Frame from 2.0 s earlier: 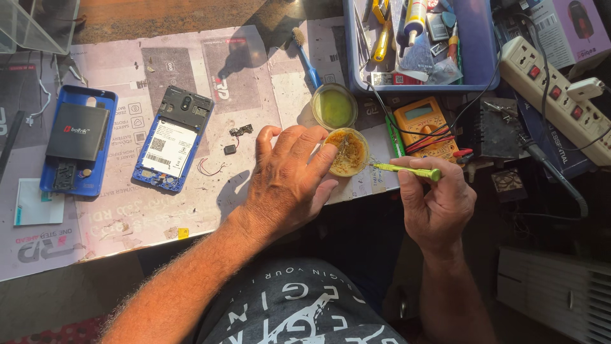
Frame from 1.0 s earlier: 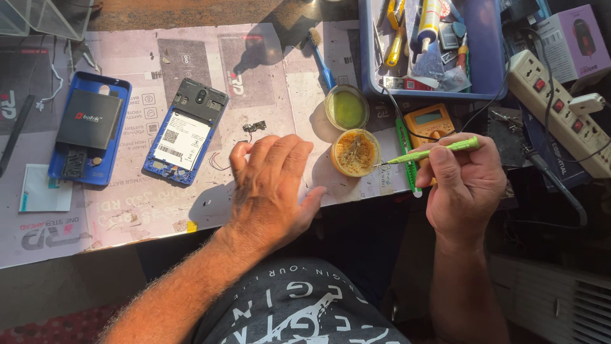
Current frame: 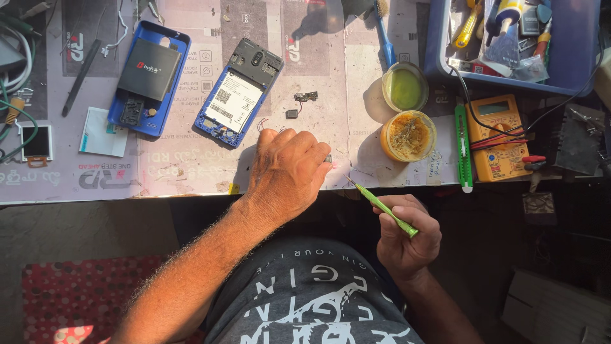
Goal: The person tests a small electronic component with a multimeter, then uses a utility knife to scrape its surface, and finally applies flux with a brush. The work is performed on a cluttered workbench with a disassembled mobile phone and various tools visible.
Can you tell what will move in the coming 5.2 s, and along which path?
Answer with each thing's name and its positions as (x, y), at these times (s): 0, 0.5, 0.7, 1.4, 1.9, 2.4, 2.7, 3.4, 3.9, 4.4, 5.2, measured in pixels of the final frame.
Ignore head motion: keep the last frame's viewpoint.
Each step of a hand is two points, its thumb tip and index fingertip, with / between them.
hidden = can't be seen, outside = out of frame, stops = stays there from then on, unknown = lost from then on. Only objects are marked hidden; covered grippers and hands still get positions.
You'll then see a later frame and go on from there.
green precision screwdriver: (384, 207) (474, 188) (479, 168) (479, 163) (427, 199) (405, 204) (410, 206) (458, 187) (472, 169) (467, 180) (483, 176)
small dark square electronic component: (328, 159) (332, 159) (333, 160) (338, 161) (351, 173) (350, 171) (351, 171) (356, 170) (357, 167) (355, 166) (360, 166)
left hand: (332, 169)/(327, 154) (332, 165)/(332, 162) (343, 171)/(338, 167) (334, 166)/(336, 155) (347, 177)/(351, 166) (347, 175)/(348, 168) (348, 176)/(349, 168) (354, 175)/(354, 167) (351, 169)/(353, 164) (350, 168)/(351, 164) (357, 169)/(357, 166)
right hand: (383, 215)/(400, 208) (472, 196)/(490, 192) (466, 170)/(481, 161) (493, 161)/(499, 151) (447, 207)/(454, 197) (411, 216)/(429, 208) (420, 223)/(435, 211) (455, 196)/(474, 192) (468, 169)/(483, 164) (465, 187)/(480, 178) (498, 180)/(507, 174)

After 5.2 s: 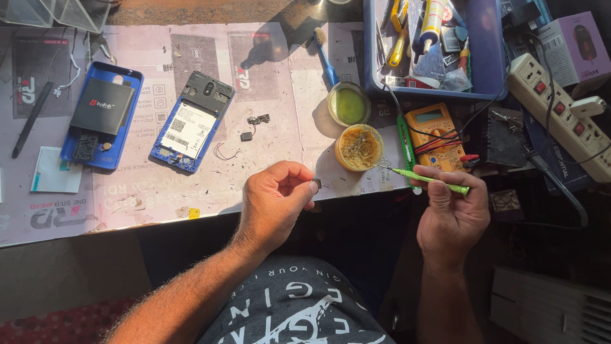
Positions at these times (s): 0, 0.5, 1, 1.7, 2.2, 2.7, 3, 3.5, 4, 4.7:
green precision screwdriver: (425, 179) (426, 188) (374, 221) (369, 216) (371, 220) (428, 212) (411, 190) (399, 198) (400, 201) (329, 152)
small dark square electronic component: (316, 183) (321, 184) (319, 187) (319, 187) (318, 186) (298, 177) (294, 178) (287, 179) (280, 179) (280, 179)
left hand: (314, 185)/(313, 182) (317, 187)/(318, 183) (314, 186)/(315, 185) (313, 186)/(314, 185) (312, 185)/(313, 185) (293, 179)/(292, 175) (279, 176)/(278, 174) (352, 194)/(365, 174) (279, 158)/(286, 158) (264, 138)/(313, 152)
right hand: (436, 181)/(444, 175) (452, 189)/(446, 184) (384, 233)/(397, 222) (376, 228)/(389, 219) (378, 234)/(391, 225) (426, 222)/(441, 217) (414, 201)/(426, 201) (422, 209)/(417, 204) (423, 213)/(417, 209) (328, 180)/(333, 169)

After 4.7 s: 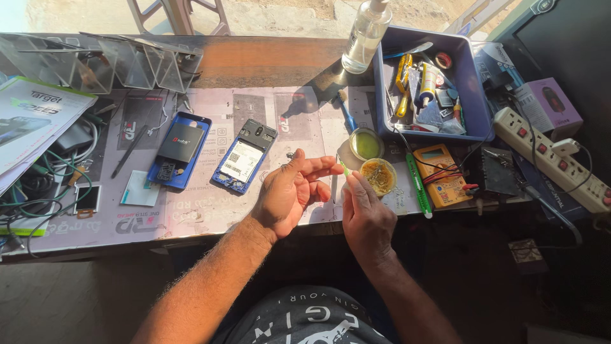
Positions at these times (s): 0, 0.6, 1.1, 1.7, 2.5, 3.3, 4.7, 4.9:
black-handled soldering iron: (531, 191) (531, 191) (531, 191) (531, 191) (544, 190) hidden (471, 208) (472, 210)
left hand: (297, 151)/(334, 164) (327, 164)/(322, 168) (332, 166)/(324, 169) (332, 183)/(330, 181) (342, 207)/(340, 183) (317, 212)/(311, 198) (336, 172)/(335, 165) (368, 163)/(366, 158)
right hand: (347, 190)/(350, 179) (361, 208)/(368, 203) (500, 207)/(510, 208) outside (551, 194)/(564, 191) (529, 305)/(530, 289) (507, 233)/(497, 208) (516, 221)/(500, 206)

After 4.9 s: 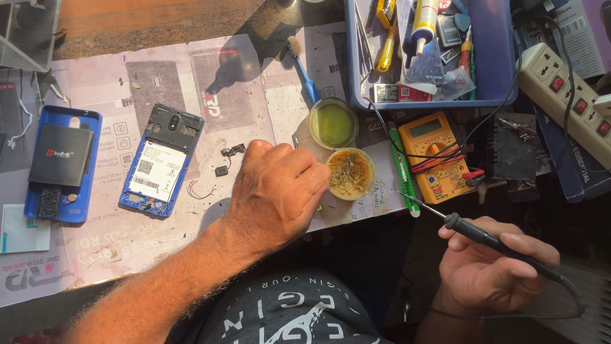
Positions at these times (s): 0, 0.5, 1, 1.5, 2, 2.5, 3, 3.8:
black-handled soldering iron: (470, 230) (501, 220) (501, 241) (506, 246) (499, 242) (498, 242) (481, 241) (489, 238)
left hand: (326, 186)/(322, 180) (315, 146)/(318, 148) (318, 157)/(327, 159) (311, 158)/(329, 161) (314, 168)/(323, 164) (317, 163)/(324, 164) (324, 149)/(320, 153) (319, 145)/(317, 140)
right hand: (530, 273)/(509, 236) (511, 244)/(499, 224) (486, 245)/(481, 228) (485, 246)/(479, 227) (476, 238)/(472, 223) (472, 237)/(469, 219) (453, 234)/(459, 216) (466, 208)/(459, 192)

